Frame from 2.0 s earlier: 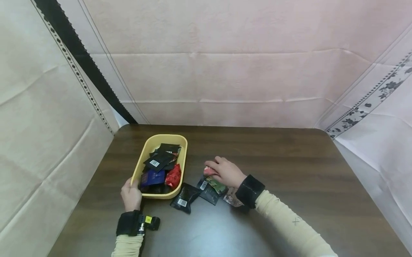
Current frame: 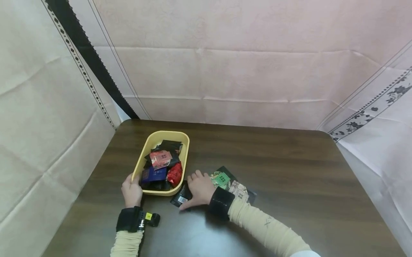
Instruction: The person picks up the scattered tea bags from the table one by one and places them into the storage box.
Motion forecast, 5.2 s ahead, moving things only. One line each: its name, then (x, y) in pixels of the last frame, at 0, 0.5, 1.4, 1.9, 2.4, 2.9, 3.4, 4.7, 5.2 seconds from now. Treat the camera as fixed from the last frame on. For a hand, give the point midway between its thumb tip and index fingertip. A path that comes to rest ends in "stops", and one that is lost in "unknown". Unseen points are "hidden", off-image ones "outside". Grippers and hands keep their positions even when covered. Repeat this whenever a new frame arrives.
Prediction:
puffy black tea bag: (181, 197) (186, 194) (176, 159) (168, 157) stops
green printed tea bag: (222, 179) (222, 179) (222, 179) (222, 179) (222, 179) (222, 179) (227, 181) (174, 145) (163, 146)
right hand: (183, 192) (185, 197) (178, 162) (154, 150) (185, 153) (215, 179) (221, 182) (173, 151) (153, 150)

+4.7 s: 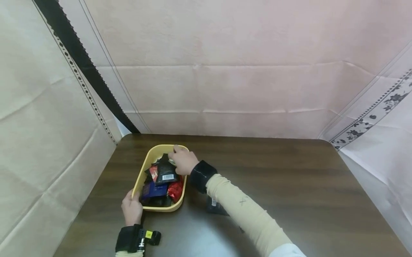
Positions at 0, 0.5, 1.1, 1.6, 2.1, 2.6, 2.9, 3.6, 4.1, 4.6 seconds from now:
green printed tea bag: (173, 158) (162, 160) (162, 160) (162, 160) (162, 160) (162, 160) (162, 160) hidden hidden hidden
beige printed tea bag: (243, 216) (243, 216) (243, 216) (243, 216) (239, 215) (237, 198) (211, 179) (161, 160) (167, 157) (167, 157)
right hand: (173, 164) (152, 163) (196, 176) (236, 213) (237, 217) (237, 199) (213, 181) (162, 166) (180, 175) (210, 207)

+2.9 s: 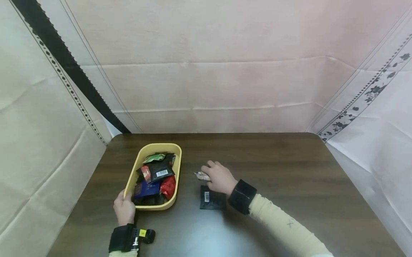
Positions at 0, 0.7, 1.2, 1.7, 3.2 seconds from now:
beige printed tea bag: (203, 176) (152, 159) (159, 155) (159, 155) hidden
flat black tea bag: (212, 198) (212, 198) (212, 198) (209, 199) (153, 168)
right hand: (205, 177) (154, 165) (173, 173) (203, 204) (152, 169)

